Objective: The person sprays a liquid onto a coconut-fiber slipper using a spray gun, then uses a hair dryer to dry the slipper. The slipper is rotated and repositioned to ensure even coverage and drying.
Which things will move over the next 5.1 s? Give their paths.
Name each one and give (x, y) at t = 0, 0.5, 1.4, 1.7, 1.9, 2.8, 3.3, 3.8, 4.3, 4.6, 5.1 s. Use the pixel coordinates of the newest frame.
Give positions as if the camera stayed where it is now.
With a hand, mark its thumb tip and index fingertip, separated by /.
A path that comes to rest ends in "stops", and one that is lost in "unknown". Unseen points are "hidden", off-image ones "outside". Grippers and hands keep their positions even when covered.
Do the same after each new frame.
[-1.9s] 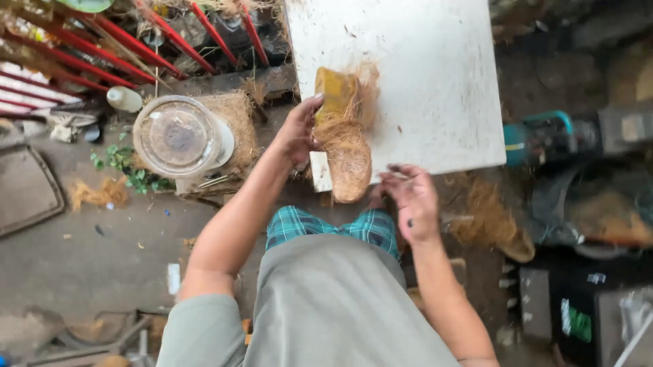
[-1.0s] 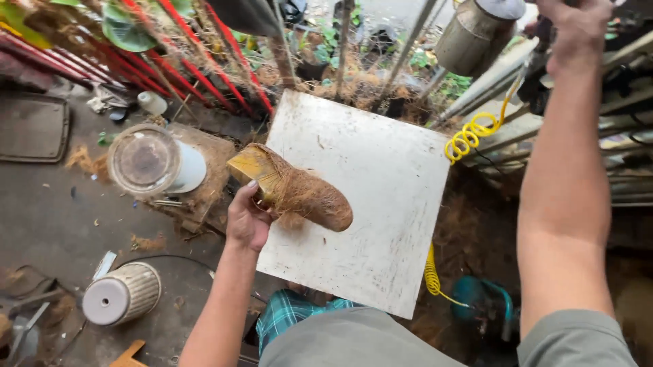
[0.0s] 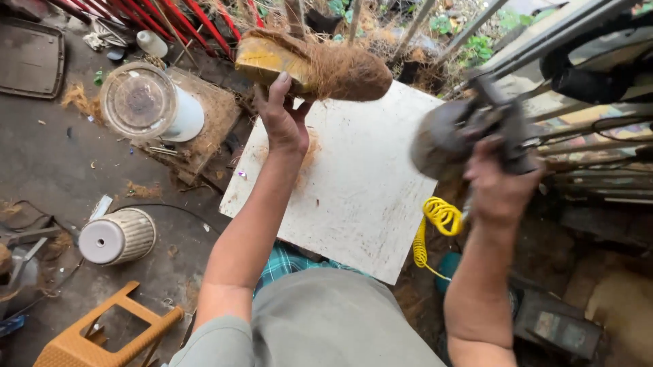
coconut-fiber slipper on yellow shoe last: (312, 67) (321, 75) (328, 81) (331, 84) (331, 85) (334, 87) (342, 91) (346, 91) (358, 94) (369, 100) (371, 99)
metal spray gun with canister: (469, 127) (387, 169) (396, 160) (401, 157) (401, 160) (404, 168) (409, 164) (405, 168) (405, 173) (403, 176) (413, 173)
left hand: (287, 78)/(275, 65) (307, 89)/(283, 74) (328, 100)/(283, 72) (332, 105)/(289, 71) (332, 107)/(288, 72) (323, 98)/(293, 76) (328, 100)/(297, 79) (334, 97)/(303, 79) (333, 96)/(324, 93) (332, 101)/(335, 105) (333, 106)/(334, 105)
right hand: (483, 137)/(494, 121) (390, 181)/(391, 164) (400, 166)/(399, 158) (405, 159)/(402, 154) (403, 158)/(407, 165) (404, 170)/(403, 169) (412, 163)/(412, 170) (409, 172)/(405, 160) (407, 179)/(401, 165) (402, 182)/(400, 168) (412, 180)/(409, 171)

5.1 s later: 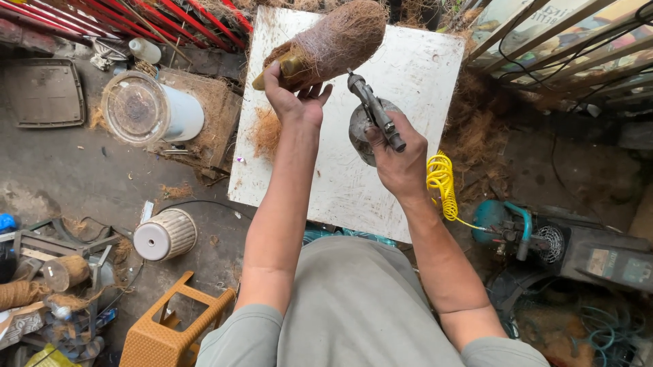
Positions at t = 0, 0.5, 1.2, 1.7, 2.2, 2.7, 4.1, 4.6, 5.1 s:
coconut-fiber slipper on yellow shoe last: (324, 49) (311, 61) (304, 100) (329, 104) (335, 110) (339, 107) (360, 112) stops
metal spray gun with canister: (373, 121) (390, 128) (381, 161) (384, 164) (397, 170) (394, 164) (400, 162) (393, 167) (391, 172)
left hand: (279, 67)/(290, 65) (281, 74)/(278, 78) (271, 111)/(277, 104) (303, 98)/(298, 99) (319, 98)/(283, 104) (321, 90)/(299, 94) (337, 103)/(330, 112) (339, 103)/(331, 115) (341, 105)/(334, 116)
right hand: (368, 129)/(374, 120) (388, 129)/(394, 118) (373, 164)/(379, 149) (380, 168)/(389, 149) (393, 176)/(403, 159) (392, 167)/(400, 153) (398, 157)/(403, 167) (387, 175)/(389, 171) (384, 177)/(389, 170)

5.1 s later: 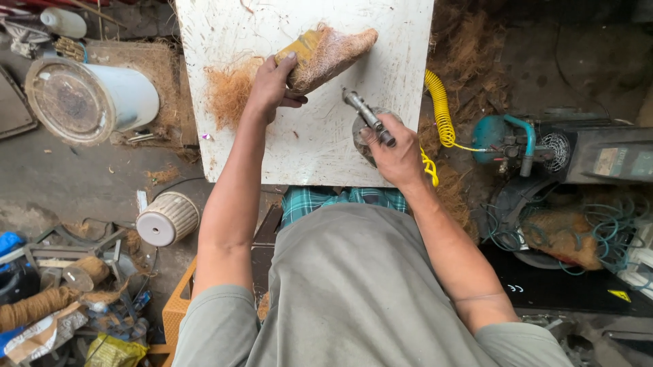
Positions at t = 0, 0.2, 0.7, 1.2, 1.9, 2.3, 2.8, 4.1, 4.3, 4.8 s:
coconut-fiber slipper on yellow shoe last: (322, 57) (319, 61) (310, 53) (321, 44) (355, 48) (355, 12) (361, 2) outside stops
metal spray gun with canister: (370, 124) (377, 124) (380, 133) (423, 111) (533, 56) (522, 47) (534, 44) (519, 73) (518, 75) (519, 92)
left hand: (294, 52)/(292, 66) (287, 60)/(293, 73) (272, 73)/(272, 61) (278, 79)/(272, 56) (321, 91)/(322, 83) (319, 82)/(343, 76) (326, 73)/(351, 67) (344, 54)/(365, 44) (346, 48)/(368, 39) (352, 45)/(361, 29)
right hand: (362, 133)/(368, 122) (370, 122)/(376, 117) (380, 117)/(386, 128) (432, 90)/(433, 117) (542, 41)/(542, 66) (538, 30)/(539, 56) (542, 21)/(542, 43) (527, 57)/(524, 70) (521, 67)/(528, 81) (533, 104)/(508, 97)

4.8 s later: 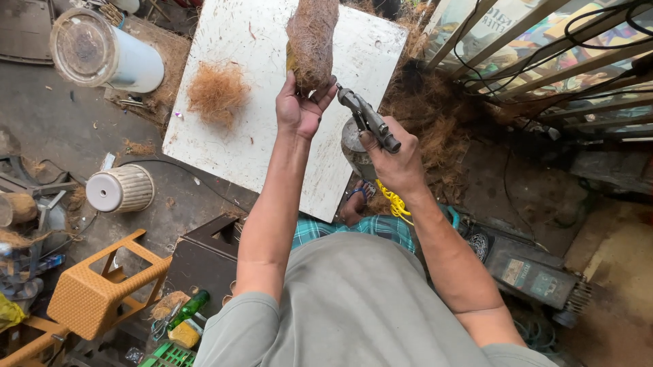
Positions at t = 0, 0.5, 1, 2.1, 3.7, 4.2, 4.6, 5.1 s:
coconut-fiber slipper on yellow shoe last: (311, 43) (309, 42) (294, 42) (302, 77) (261, 121) (245, 116) (272, 86) (312, 90)
metal spray gun with canister: (365, 131) (381, 113) (389, 112) (399, 112) hidden hidden outside outside
left hand: (290, 72)/(307, 68) (282, 88)/(294, 88) (263, 85)/(274, 79) (267, 101)/(294, 97) (243, 158)/(234, 155) (224, 155)/(218, 152) (242, 129)/(240, 126) (282, 132)/(277, 130)
right hand: (362, 135)/(367, 138) (385, 108)/(389, 126) (393, 99)/(392, 117) (393, 109)/(404, 120) unknown

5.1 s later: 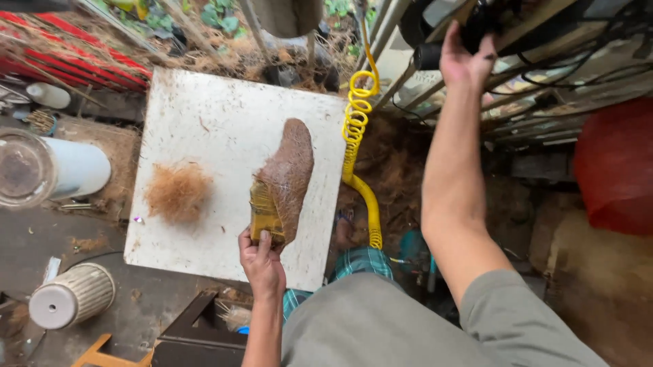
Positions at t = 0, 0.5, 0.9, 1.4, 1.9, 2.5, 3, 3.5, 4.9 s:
coconut-fiber slipper on yellow shoe last: (283, 185) (277, 193) (268, 192) (248, 189) (218, 224) (177, 249) (147, 254) (154, 247) (223, 260)
black hair dryer: (449, 49) (487, 24) (566, 56) (434, 127) (291, 226) (258, 245) (246, 241) (232, 238) (277, 223)
left hand: (263, 233)/(257, 229) (263, 243)/(255, 238) (251, 241)/(245, 235) (229, 239)/(219, 235) (200, 269)/(187, 262) (160, 298)/(147, 290) (135, 310)/(120, 303) (145, 302)/(127, 295) (213, 287)/(203, 279)
right hand: (489, 31)/(461, 26) (496, 28)/(486, 20) (567, 2)/outside (408, 165)/(418, 152) (290, 286)/(292, 268) (274, 291)/(274, 278) (264, 294)/(265, 278) (251, 293)/(253, 274) (282, 260)/(286, 250)

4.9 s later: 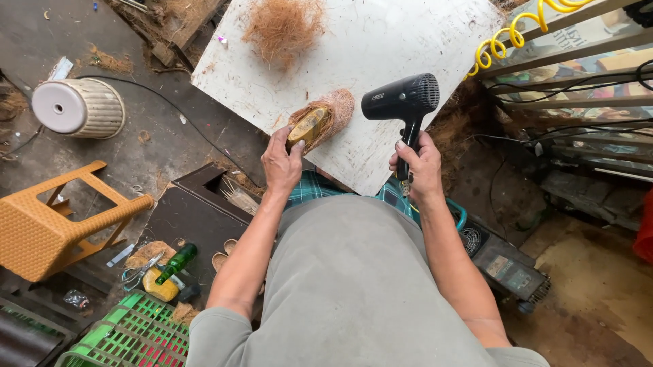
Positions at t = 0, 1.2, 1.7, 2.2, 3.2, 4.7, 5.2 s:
coconut-fiber slipper on yellow shoe last: (321, 119) (324, 118) (323, 117) (324, 115) (331, 115) stops
left hand: (299, 143)/(292, 130) (303, 140)/(297, 124) (303, 139)/(298, 123) (305, 140)/(302, 124) (322, 143)/(326, 139) (323, 147)/(331, 142) (323, 147)/(331, 143)
right hand: (397, 142)/(401, 136) (396, 140)/(397, 135) (394, 141)/(394, 135) (391, 139)/(392, 134) (393, 129)/(394, 132) (399, 131)/(401, 133) (394, 132)/(395, 129)

